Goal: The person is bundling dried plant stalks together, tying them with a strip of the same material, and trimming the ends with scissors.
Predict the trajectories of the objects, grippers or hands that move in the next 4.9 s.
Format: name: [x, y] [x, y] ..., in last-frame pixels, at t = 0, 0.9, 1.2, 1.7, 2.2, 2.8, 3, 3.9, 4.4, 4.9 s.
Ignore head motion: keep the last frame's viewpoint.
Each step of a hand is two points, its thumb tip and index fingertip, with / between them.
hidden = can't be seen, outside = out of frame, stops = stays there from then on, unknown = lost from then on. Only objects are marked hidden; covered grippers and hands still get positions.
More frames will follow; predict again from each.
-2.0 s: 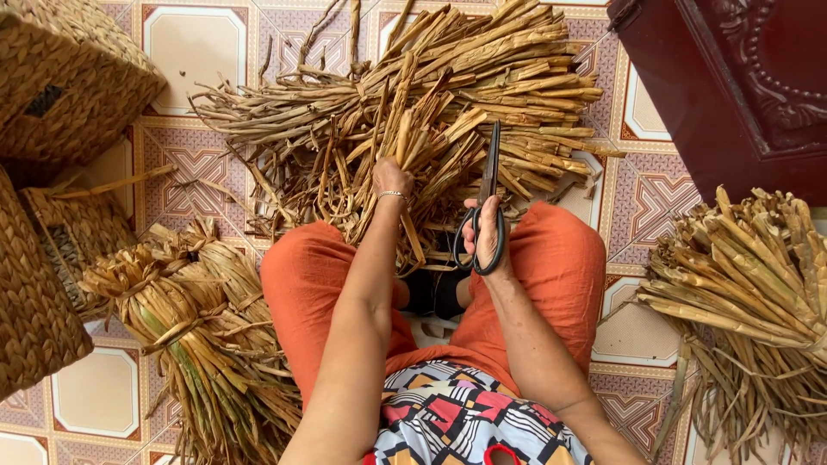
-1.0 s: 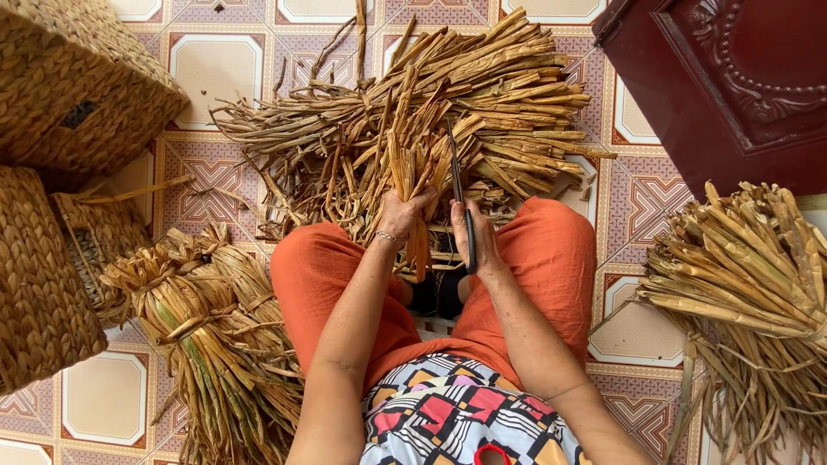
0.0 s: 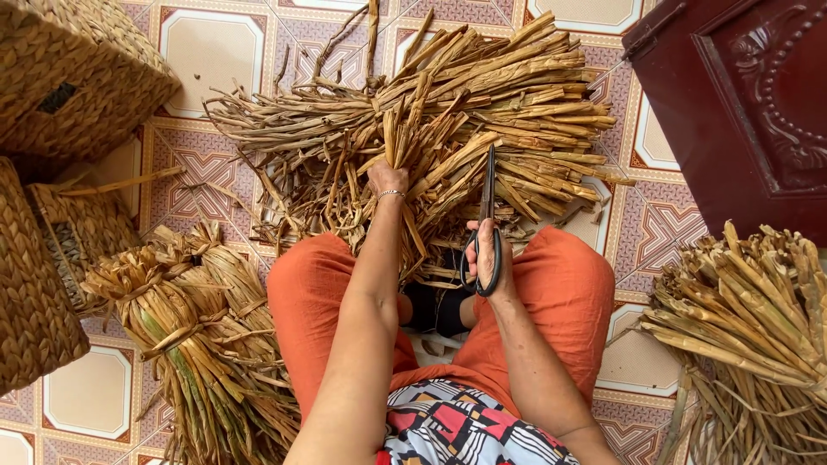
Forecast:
black scissors: [487, 222] [471, 226] [483, 222] [476, 219] [477, 211] [465, 224] [472, 222] [504, 207] [470, 218] [472, 219]
handful of long dried stalks: [394, 178] [409, 225] [391, 202] [392, 161] [406, 206] [416, 223] [411, 218] [431, 165] [420, 212] [419, 218]
left hand: [401, 171]/[395, 167] [437, 212]/[434, 206] [414, 189]/[409, 188] [401, 150]/[395, 148] [419, 195]/[420, 193] [440, 211]/[440, 203] [429, 205]/[432, 198] [449, 154]/[446, 143] [443, 196]/[439, 187] [437, 205]/[434, 195]
right hand: [489, 221]/[467, 226] [468, 227]/[460, 222] [481, 223]/[465, 224] [479, 218]/[460, 223] [477, 214]/[471, 205] [462, 228]/[460, 223] [470, 225]/[462, 227] [508, 203]/[486, 204] [467, 222]/[471, 204] [468, 223]/[463, 222]

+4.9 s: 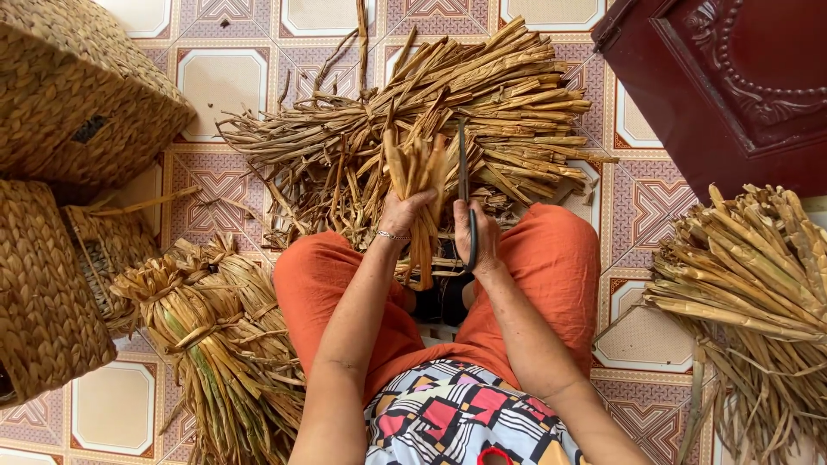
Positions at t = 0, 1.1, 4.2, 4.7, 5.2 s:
black scissors: [465, 200] [489, 186] [445, 193] [424, 225] [485, 199]
handful of long dried stalks: [415, 204] [401, 151] hidden hidden hidden
left hand: [430, 190]/[428, 182] [406, 151]/[403, 133] unknown
right hand: [460, 203]/[458, 206] [494, 182]/[473, 190] [429, 227]/[458, 172] [415, 246]/[435, 231] [510, 195]/[463, 199]

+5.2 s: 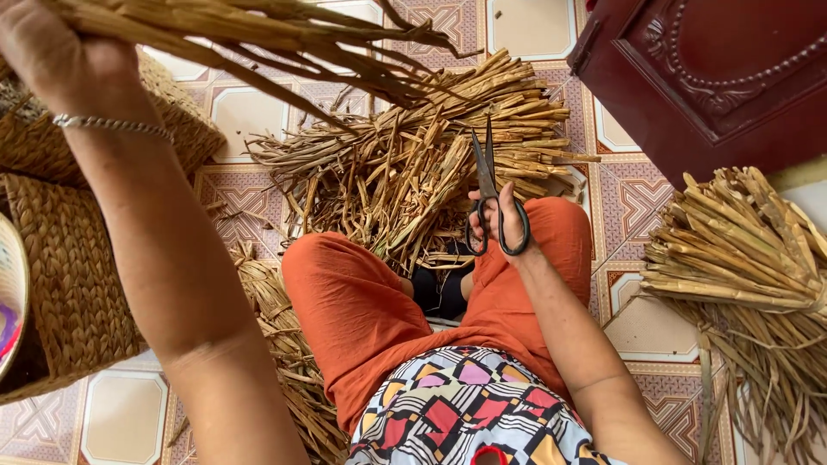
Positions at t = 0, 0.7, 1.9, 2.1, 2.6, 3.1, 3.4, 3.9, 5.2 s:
black scissors: [490, 191] [485, 184] [464, 219] [467, 222] [505, 199] [500, 191] [497, 197] [486, 203] [516, 216]
handful of long dried stalks: hidden [201, 95] [219, 137] [207, 144] [112, 322] outside [207, 408] [243, 394] [181, 417]
tied greenish stalk bundle: [265, 329] [265, 329] [265, 329] [265, 329] [265, 329] [265, 329] [265, 329] [240, 350] [316, 289]
right hand: [512, 183]/[469, 195] [502, 182]/[470, 181] [469, 226]/[451, 217] [470, 230]/[455, 226] [508, 197]/[493, 209] [503, 188]/[497, 202] [496, 193]/[495, 206] [475, 205]/[491, 225] [498, 205]/[505, 216]

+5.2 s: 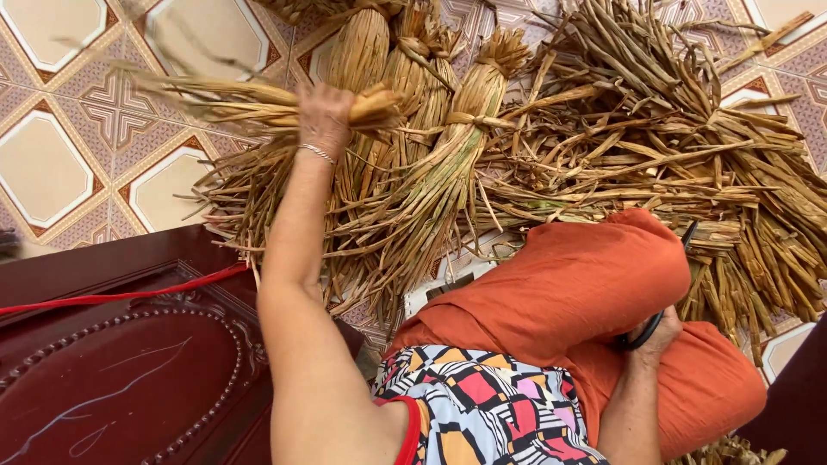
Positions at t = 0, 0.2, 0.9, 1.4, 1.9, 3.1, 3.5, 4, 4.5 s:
black scissors: [653, 316] [648, 319] [630, 333] [707, 310] [784, 312] [730, 270] [754, 310] [766, 320] [786, 338]
handful of long dried stalks: [271, 106] [315, 141] [280, 153] [352, 123] [364, 125] [375, 143] stops
small bunch of dried stalks: hidden hidden hidden hidden hidden [627, 124] [763, 206] [749, 265] [732, 250]
left hand: [346, 96]/[343, 106] [370, 145]/[375, 140] [348, 122]/[342, 123] [443, 153]/[442, 119] [455, 148]/[466, 100] [639, 110]/[649, 117] [785, 208]/[802, 198] [766, 271]/[772, 269] [748, 249]/[744, 254]
right hand: [655, 294]/[643, 304] [644, 292]/[639, 297] [640, 293]/[637, 289] [703, 314]/[687, 310] [806, 325]/[760, 304] [737, 276]/[711, 262] [763, 333]/[743, 286] [769, 342]/[762, 303] [780, 354]/[757, 314]

